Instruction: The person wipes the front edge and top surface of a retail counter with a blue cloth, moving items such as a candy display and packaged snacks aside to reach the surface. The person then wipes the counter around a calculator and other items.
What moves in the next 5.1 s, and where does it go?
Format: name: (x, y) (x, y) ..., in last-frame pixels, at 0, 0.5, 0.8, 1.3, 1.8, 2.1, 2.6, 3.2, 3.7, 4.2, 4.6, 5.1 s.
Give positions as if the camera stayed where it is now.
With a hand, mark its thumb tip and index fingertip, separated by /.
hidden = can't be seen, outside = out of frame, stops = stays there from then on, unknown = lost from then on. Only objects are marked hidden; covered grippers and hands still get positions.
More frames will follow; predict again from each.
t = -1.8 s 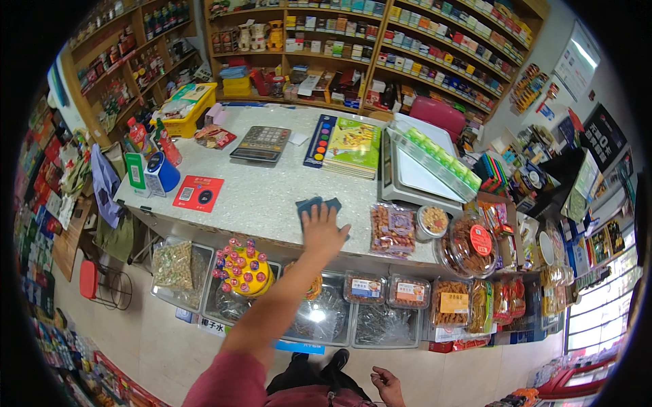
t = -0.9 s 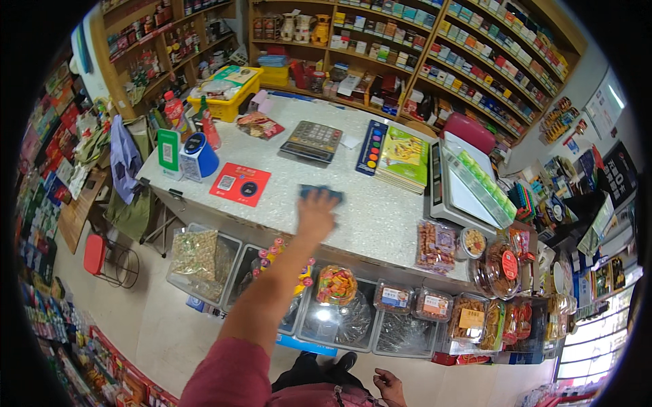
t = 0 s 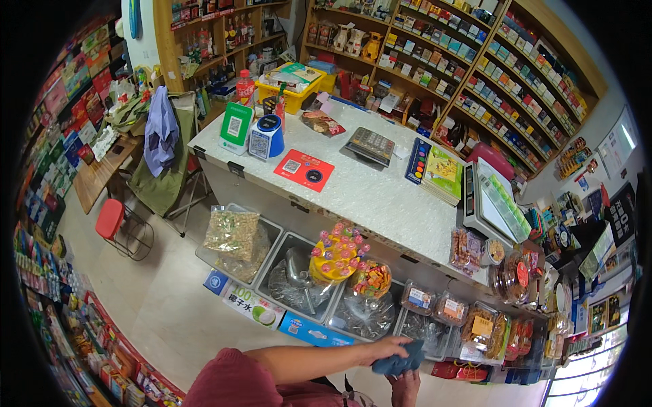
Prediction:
blue cloth: (401, 358) (285, 385) (232, 349) (199, 244) (231, 168) (227, 169) (250, 191) (280, 201) (325, 224) (293, 201) (333, 221) (245, 181)
left hand: (405, 353)/(413, 343) (277, 370)/(285, 371) (204, 334)/(215, 332) (90, 271)/(98, 272) (113, 240)/(119, 243) (139, 187)/(147, 190) (207, 149)/(213, 147) (197, 164)/(204, 166) (198, 161)/(205, 163) stops
right hand: (404, 370)/(403, 359) (305, 391)/(305, 384) (243, 351)/(243, 344) (210, 247)/(214, 244) (223, 166)/(231, 166) (219, 169)/(227, 170) (248, 186)/(254, 189) (273, 203)/(278, 207) (316, 222)/(323, 229) (289, 204)/(293, 207) (326, 221)/(333, 226) (244, 184)/(250, 187)

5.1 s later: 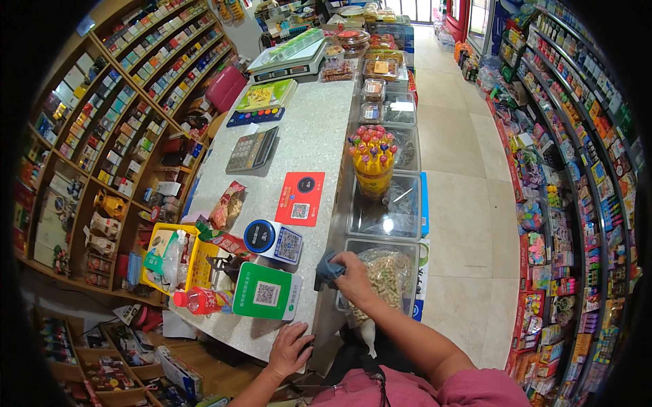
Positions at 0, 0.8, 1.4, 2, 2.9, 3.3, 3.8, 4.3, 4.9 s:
blue cloth: (329, 270) (358, 230) (346, 221) (354, 222) (359, 221) (335, 195) (324, 194) (323, 217) (348, 244)
right hand: (334, 269)/(336, 259) (347, 208)/(352, 210) (340, 203)/(345, 203) (342, 203)/(348, 204) (347, 198)/(352, 201) (340, 181)/(342, 176) (331, 188)/(330, 182) (325, 215)/(328, 208) (355, 231)/(351, 228)

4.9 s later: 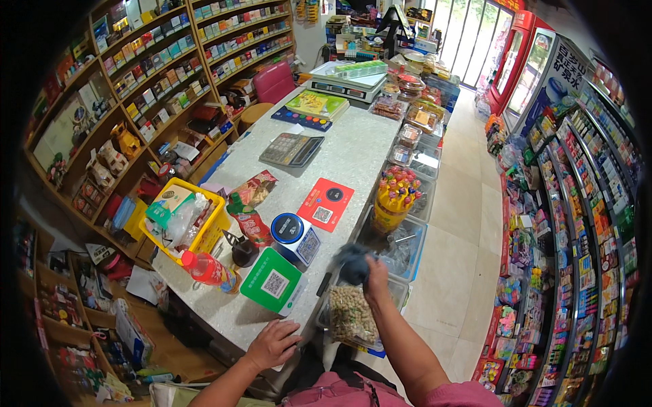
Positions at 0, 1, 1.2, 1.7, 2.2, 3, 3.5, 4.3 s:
blue cloth: (352, 265) (337, 277) (327, 286) (267, 345) (252, 332) (207, 295) (262, 335) (265, 346)
grey desktop calculator: (291, 151) (291, 151) (291, 151) (291, 151) (291, 151) (291, 151) (291, 151) (309, 156)
left hand: (293, 349)/(299, 338) (293, 347)/(298, 338) (292, 346)/(294, 341) (242, 366)/(244, 363) (271, 353)/(259, 331) (219, 312)/(214, 298) (281, 352)/(284, 336) (287, 355)/(286, 345)
right hand: (363, 254)/(359, 251) (339, 289)/(345, 272) (335, 300)/(337, 282) (273, 359)/(272, 344) (279, 352)/(266, 333) (281, 339)/(278, 336) (327, 312)/(324, 312) (342, 148)/(342, 148)

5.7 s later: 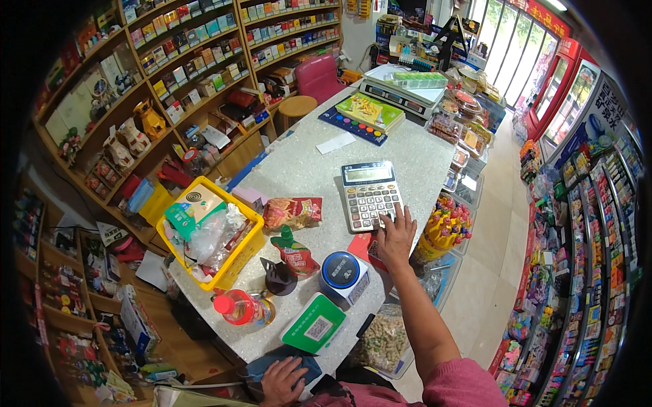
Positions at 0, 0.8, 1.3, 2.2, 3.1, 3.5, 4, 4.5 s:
right hand: (379, 231)/(381, 216) (369, 239)/(369, 224) (371, 237)/(372, 223) (369, 239)/(369, 223) (382, 194)/(382, 188) (376, 194)/(378, 190) (370, 193)/(371, 188) (376, 244)/(374, 226)

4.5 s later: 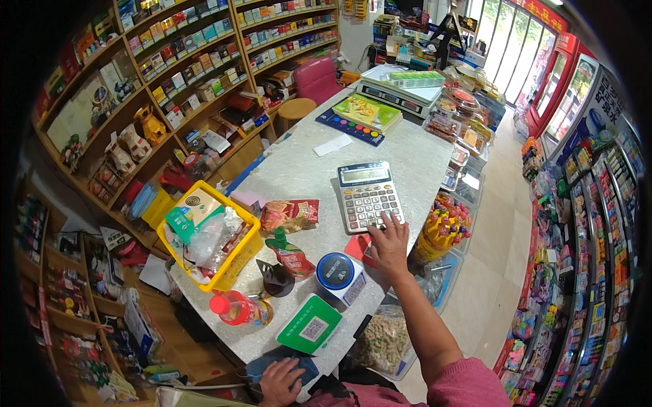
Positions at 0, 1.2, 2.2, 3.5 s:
right hand: (374, 245)/(371, 227) (397, 214)/(399, 201) (380, 217)/(378, 203) (378, 236)/(376, 221)

